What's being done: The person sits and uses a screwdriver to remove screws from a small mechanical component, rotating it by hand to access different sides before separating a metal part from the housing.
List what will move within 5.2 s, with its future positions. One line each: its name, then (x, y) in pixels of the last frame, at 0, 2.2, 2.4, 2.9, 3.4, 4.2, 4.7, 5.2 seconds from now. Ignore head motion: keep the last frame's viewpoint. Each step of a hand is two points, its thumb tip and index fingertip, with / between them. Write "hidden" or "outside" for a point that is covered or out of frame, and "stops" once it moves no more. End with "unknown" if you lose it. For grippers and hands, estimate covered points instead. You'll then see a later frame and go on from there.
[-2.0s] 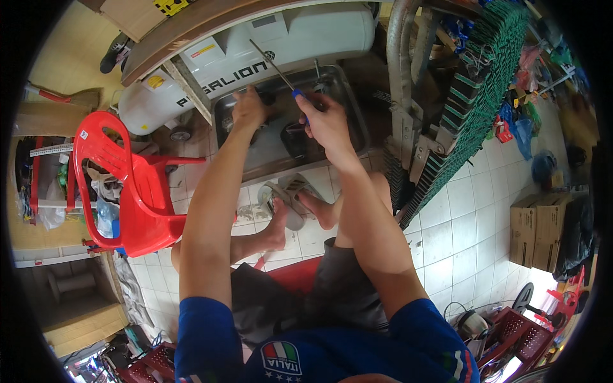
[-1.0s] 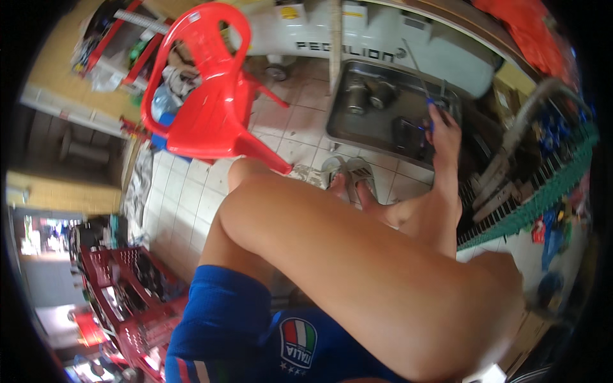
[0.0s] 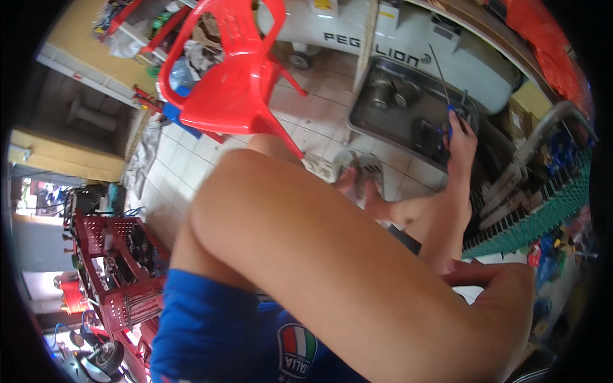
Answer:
blue-handled screwdriver: (450, 107) (443, 101) (440, 95) (417, 107) stops
metal gear assembly with long threaded rod: (462, 111) (462, 111) (462, 111) (462, 111) (460, 118) (428, 86) (424, 78) (406, 78)
left hand: (466, 329)/(466, 307) (414, 210)/(431, 194) (365, 163)/(371, 150) (365, 164)/(371, 154) (362, 151)/(365, 135) (416, 80)/(412, 72) (409, 71)/(399, 55) (350, 60)/(346, 53)
right hand: (454, 112)/(451, 116) (419, 107)/(429, 107) (404, 113)/(422, 104) (435, 107)/(450, 111) (456, 118)/(461, 129) (419, 95)/(424, 93) (444, 81)/(412, 82) (428, 71)/(415, 77)

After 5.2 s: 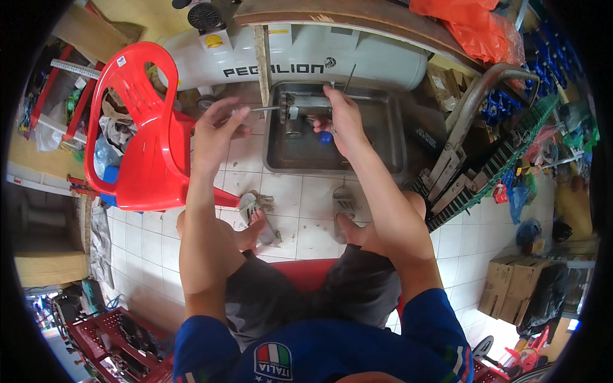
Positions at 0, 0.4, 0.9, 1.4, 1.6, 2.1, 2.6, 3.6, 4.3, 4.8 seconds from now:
metal gear assembly with long threaded rod: (305, 111) (287, 110) (314, 100) (332, 102) (320, 101) (290, 115) (296, 111) (313, 109) (313, 109) (302, 112)
left hand: (244, 111)/(241, 102) (235, 101)/(233, 98) (238, 98)/(240, 106) (249, 83)/(250, 87) (252, 93)/(250, 102) (233, 102)/(234, 101) (247, 99)/(243, 91) (245, 104)/(240, 95) stops
right hand: (328, 88)/(317, 98) (332, 86)/(322, 96) (333, 85)/(320, 95) (349, 88)/(335, 98) (348, 89)/(334, 100) (340, 92)/(329, 104) (347, 91)/(334, 102) (349, 90)/(337, 100) stops

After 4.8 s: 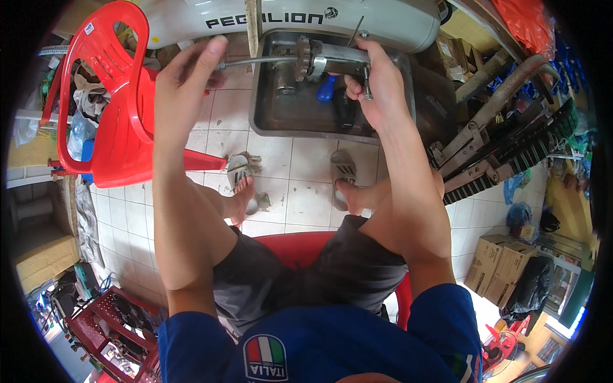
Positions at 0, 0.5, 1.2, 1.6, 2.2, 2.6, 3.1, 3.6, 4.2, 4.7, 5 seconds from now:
left hand: (219, 52)/(216, 46) (228, 41)/(226, 35) (226, 52)/(218, 40) (227, 48)/(224, 44) (206, 41)/(210, 37) (198, 40)/(215, 45) (198, 42)/(204, 47) (214, 52)/(208, 40) (204, 49)/(206, 51) stops

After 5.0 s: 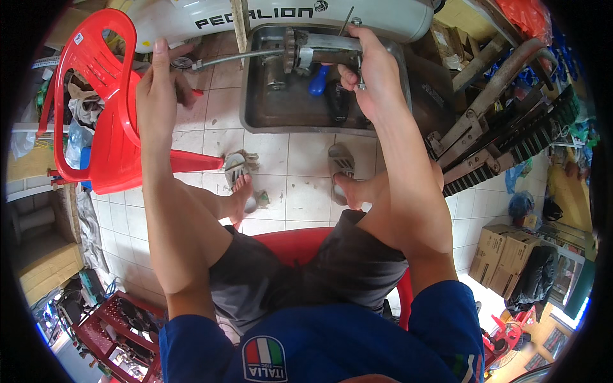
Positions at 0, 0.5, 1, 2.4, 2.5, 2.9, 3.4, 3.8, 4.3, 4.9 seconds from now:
left hand: (191, 52)/(190, 49) (189, 46)/(192, 39) (186, 48)/(191, 42) (193, 50)/(193, 48) (190, 51)/(190, 52) (183, 48)/(190, 51) (182, 44)/(192, 42) (203, 58)/(200, 54) (206, 57)/(200, 52) (183, 47)/(186, 40)

